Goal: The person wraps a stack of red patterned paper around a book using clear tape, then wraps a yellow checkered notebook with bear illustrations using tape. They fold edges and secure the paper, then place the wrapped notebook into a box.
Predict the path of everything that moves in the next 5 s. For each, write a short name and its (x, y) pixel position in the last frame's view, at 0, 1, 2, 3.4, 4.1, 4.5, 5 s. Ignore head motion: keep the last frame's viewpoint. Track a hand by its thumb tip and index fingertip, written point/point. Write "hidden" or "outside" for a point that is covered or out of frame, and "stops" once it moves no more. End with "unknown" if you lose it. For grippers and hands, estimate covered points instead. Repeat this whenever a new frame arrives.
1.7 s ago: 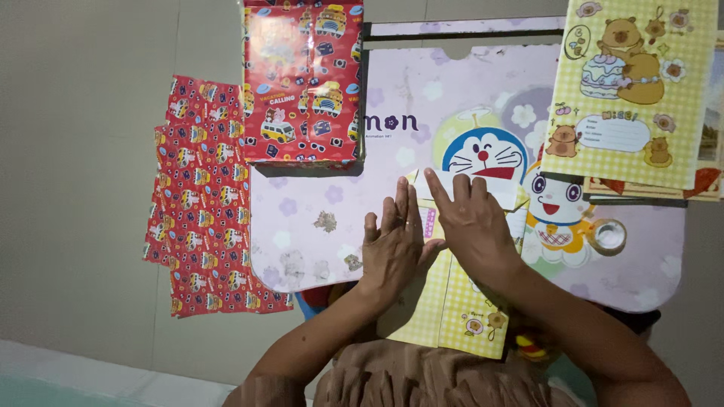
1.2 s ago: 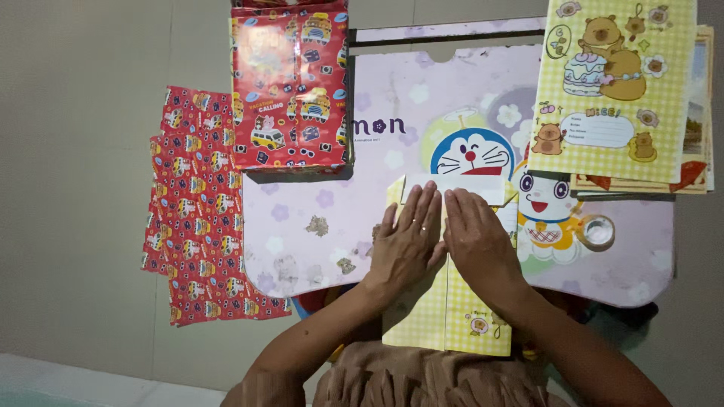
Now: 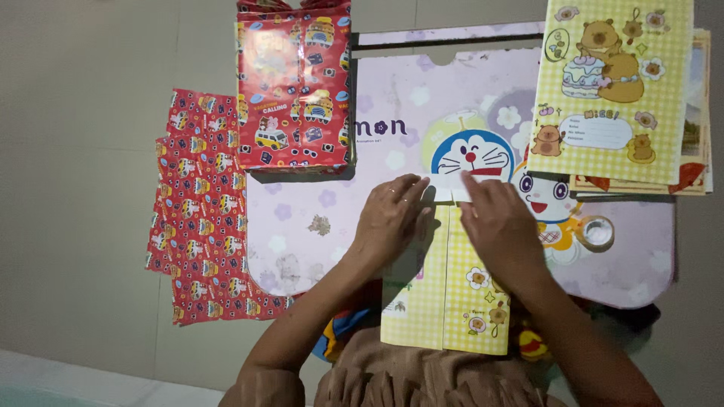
left hand: (426, 210)/(424, 180) (386, 196)/(389, 178) (387, 199)/(397, 168) (400, 200)/(395, 182) (401, 196)/(390, 185) (385, 196)/(396, 185) (393, 179)/(387, 168)
right hand: (462, 208)/(464, 174) (495, 198)/(496, 182) (495, 203)/(501, 184) (495, 215)/(505, 197) (497, 206)/(509, 193) (496, 213)/(500, 200) (502, 191)/(506, 186)

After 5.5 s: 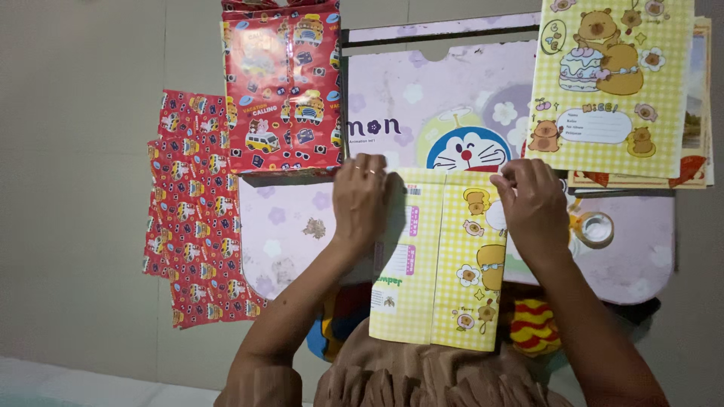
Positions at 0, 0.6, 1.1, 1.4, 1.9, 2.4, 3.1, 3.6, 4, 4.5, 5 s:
folded yellow checkered paper sleeve: (438, 259) (436, 263) (437, 264) (439, 264) (437, 265) (449, 252) (408, 203) (433, 254) (444, 256) (443, 259) (440, 171)
left hand: (383, 175)/(378, 166) (452, 239)/(446, 185) (458, 254)/(447, 184) (459, 259)/(445, 181) (460, 237)/(452, 173) (433, 172)/(426, 165) (335, 153)/(340, 144) (431, 178)/(438, 170) (402, 189)/(401, 166) (385, 193)/(382, 185) (343, 144)/(340, 140)
right hand: (494, 181)/(506, 175) (501, 206)/(494, 182) (492, 208)/(490, 181) (491, 210)/(495, 182) (485, 215)/(494, 185) (492, 211)/(509, 184) (499, 194)/(503, 186) (490, 199)/(491, 178) (502, 184)/(507, 173) (502, 192)/(504, 189) (574, 159)/(582, 153)

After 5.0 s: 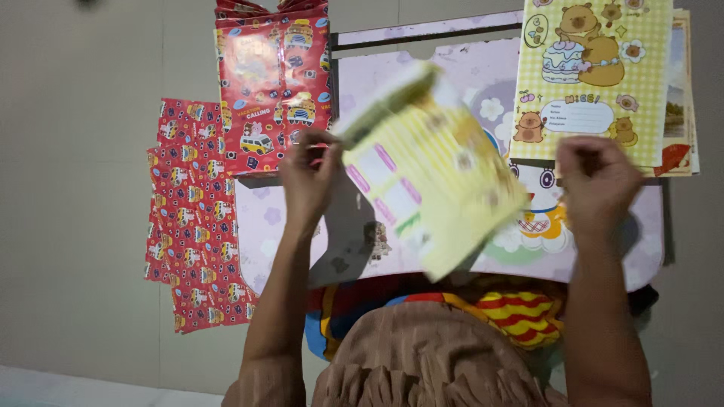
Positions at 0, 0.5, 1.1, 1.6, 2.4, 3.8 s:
folded yellow checkered paper sleeve: (430, 167) (402, 145) (405, 137) (408, 139) (400, 139) (373, 127)
Beijing pagoda cover notebook: (674, 102) (674, 102) (679, 104) (706, 103) (701, 148) (527, 202)
left hand: (335, 144)/(332, 139) (375, 187)/(383, 152) (433, 195)/(473, 191) (406, 231)/(482, 154) (479, 197)/(458, 122) (436, 170)/(434, 152)
right hand: (561, 151)/(569, 146) (679, 159)/(693, 152) (649, 182)/(698, 174) (708, 169)/(718, 165) outside (579, 232)/(594, 202)

